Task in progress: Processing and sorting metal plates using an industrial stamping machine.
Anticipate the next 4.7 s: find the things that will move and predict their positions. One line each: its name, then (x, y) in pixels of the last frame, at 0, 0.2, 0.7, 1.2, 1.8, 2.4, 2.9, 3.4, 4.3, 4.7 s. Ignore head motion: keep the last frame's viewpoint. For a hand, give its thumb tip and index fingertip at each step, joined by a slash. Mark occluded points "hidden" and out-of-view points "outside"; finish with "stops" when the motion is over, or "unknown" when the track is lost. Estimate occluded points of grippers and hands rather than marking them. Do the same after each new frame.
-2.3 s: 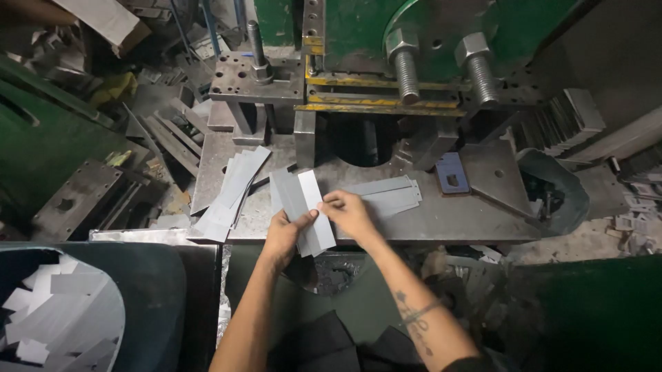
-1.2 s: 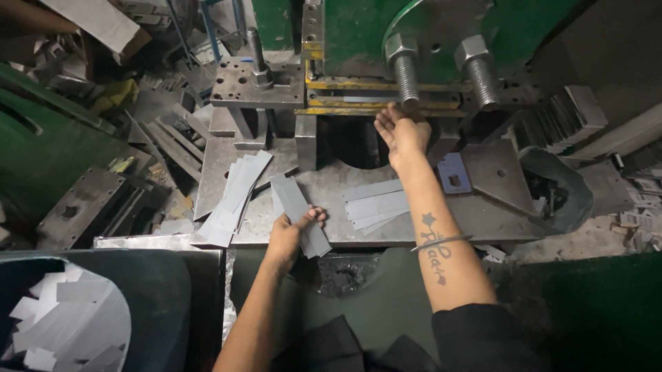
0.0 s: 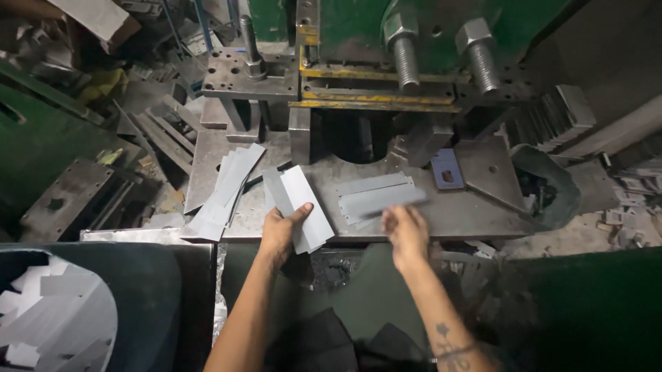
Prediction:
grey metal strip: (387, 203) (389, 225) (377, 200) (377, 200) (377, 200) (377, 200) (377, 200) (377, 200) hidden hidden
grey metal strip: hidden hidden hidden (319, 204) (373, 101) (370, 96) (373, 95) (375, 139) (379, 210) (374, 197)
right hand: (393, 207)/(395, 207) (394, 233)/(399, 231) (382, 210)/(382, 214) (321, 200)/(324, 195) (386, 106)/(386, 108) (381, 100)/(380, 104) (386, 98)/(392, 103) (394, 98)/(396, 102) (378, 212)/(381, 211) (345, 216)/(344, 214)

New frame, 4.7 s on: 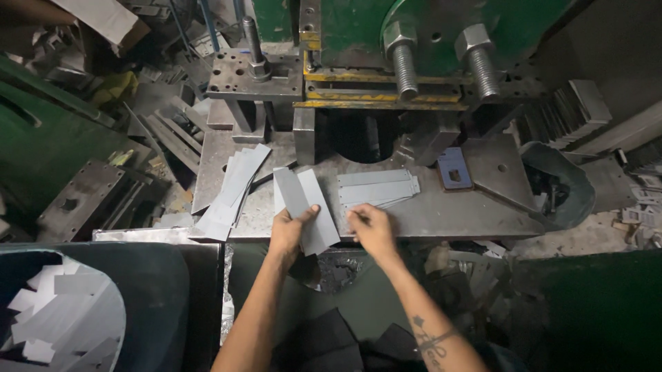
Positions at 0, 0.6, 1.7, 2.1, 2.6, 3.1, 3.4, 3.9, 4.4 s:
grey metal strip: (319, 207) (380, 116) (378, 106) (377, 103) (392, 222) (379, 195) stops
grey metal strip: hidden hidden hidden hidden hidden (322, 212) (324, 210) (377, 100) (375, 97)
right hand: (350, 215)/(348, 213) (386, 120)/(390, 125) (389, 106)/(393, 106) (403, 105)/(395, 107) (394, 231)/(403, 230) (363, 211)/(363, 209) (327, 202)/(327, 203) (394, 107)/(399, 108) (391, 105)/(391, 105)

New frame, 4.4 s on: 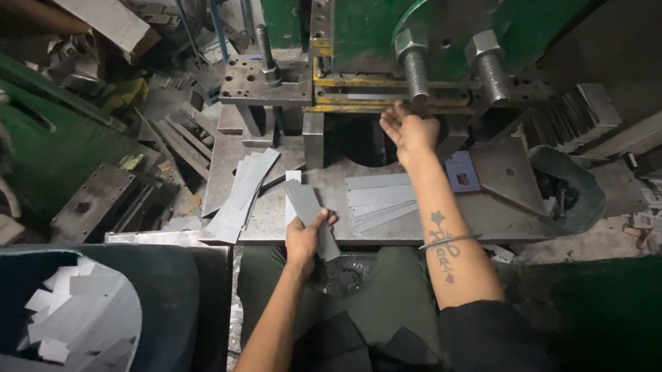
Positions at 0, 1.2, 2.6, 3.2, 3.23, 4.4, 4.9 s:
grey metal strip: (383, 97) hidden (387, 194) hidden hidden hidden hidden
grey metal strip: hidden hidden (331, 215) (391, 101) (390, 100) hidden (392, 116)
right hand: (399, 106)/(399, 105) (406, 116)/(416, 112) (352, 214)/(354, 210) (401, 114)/(408, 113) (401, 113)/(407, 111) (403, 105)/(403, 104) (402, 122)/(408, 122)

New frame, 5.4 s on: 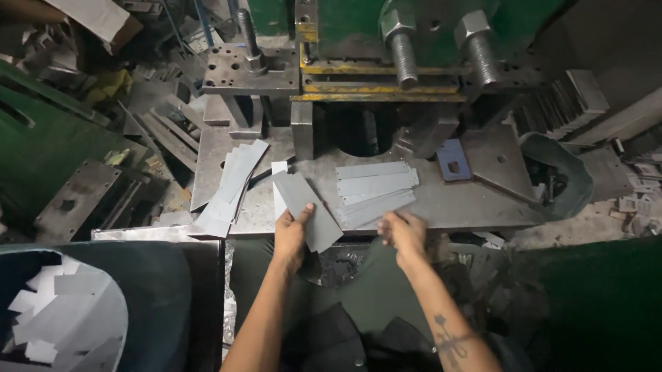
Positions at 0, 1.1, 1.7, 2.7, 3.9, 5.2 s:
grey metal strip: hidden (373, 93) (371, 94) hidden (378, 186) hidden
grey metal strip: hidden hidden hidden hidden (331, 209) (367, 91)
left hand: (311, 204)/(309, 205) (306, 203)/(311, 205) (302, 203)/(309, 205) (306, 210)/(307, 203) (327, 206)/(323, 208) (309, 200)/(319, 202)
right hand: (386, 216)/(389, 213) (386, 105)/(389, 103) (388, 96)/(391, 96) (394, 98)/(404, 96) (342, 202)/(343, 199) (375, 94)/(380, 98)

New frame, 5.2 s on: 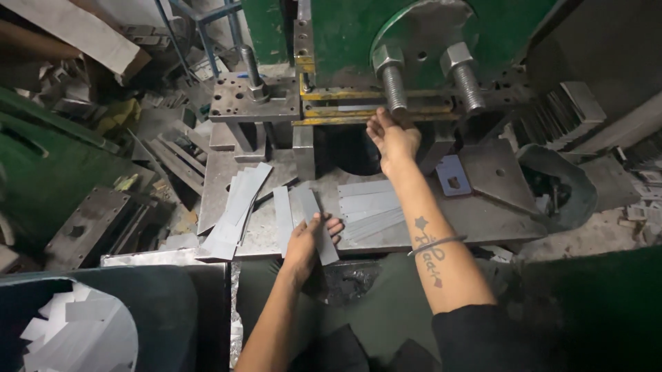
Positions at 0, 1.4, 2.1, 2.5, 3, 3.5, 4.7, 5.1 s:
grey metal strip: (373, 107) (390, 230) hidden hidden hidden hidden hidden hidden
grey metal strip: hidden hidden (334, 212) (373, 113) (376, 109) (377, 111) (391, 229) (382, 219)
left hand: (316, 212)/(326, 214) (316, 216)/(316, 213) (325, 219)/(323, 221) (321, 218)/(325, 217) (321, 218)/(327, 217) (319, 216)/(327, 216) (319, 217)/(321, 213) (329, 219)/(326, 221)
right hand: (380, 110)/(386, 113) (394, 238)/(396, 239) (340, 215)/(340, 212) (382, 117)/(386, 117) (391, 112)/(394, 114) (389, 112)/(396, 118) (395, 237)/(397, 236) (378, 221)/(380, 222)

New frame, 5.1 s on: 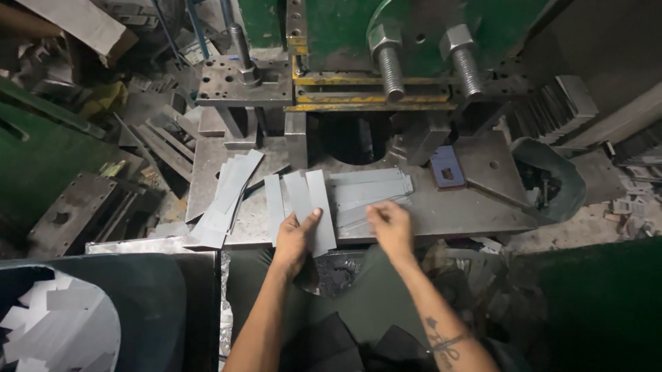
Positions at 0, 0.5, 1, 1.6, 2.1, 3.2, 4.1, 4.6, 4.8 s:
grey metal strip: (321, 210) (370, 140) (374, 98) (367, 95) (365, 97) (367, 93) (387, 203) (374, 207) (374, 207)
right hand: (369, 211)/(371, 212) (375, 147)/(382, 149) (378, 101)/(374, 104) (382, 95)/(382, 103) (380, 106)/(375, 100) (377, 97)/(381, 100) (391, 208)/(392, 210) (382, 216)/(383, 222) (361, 208)/(362, 208)

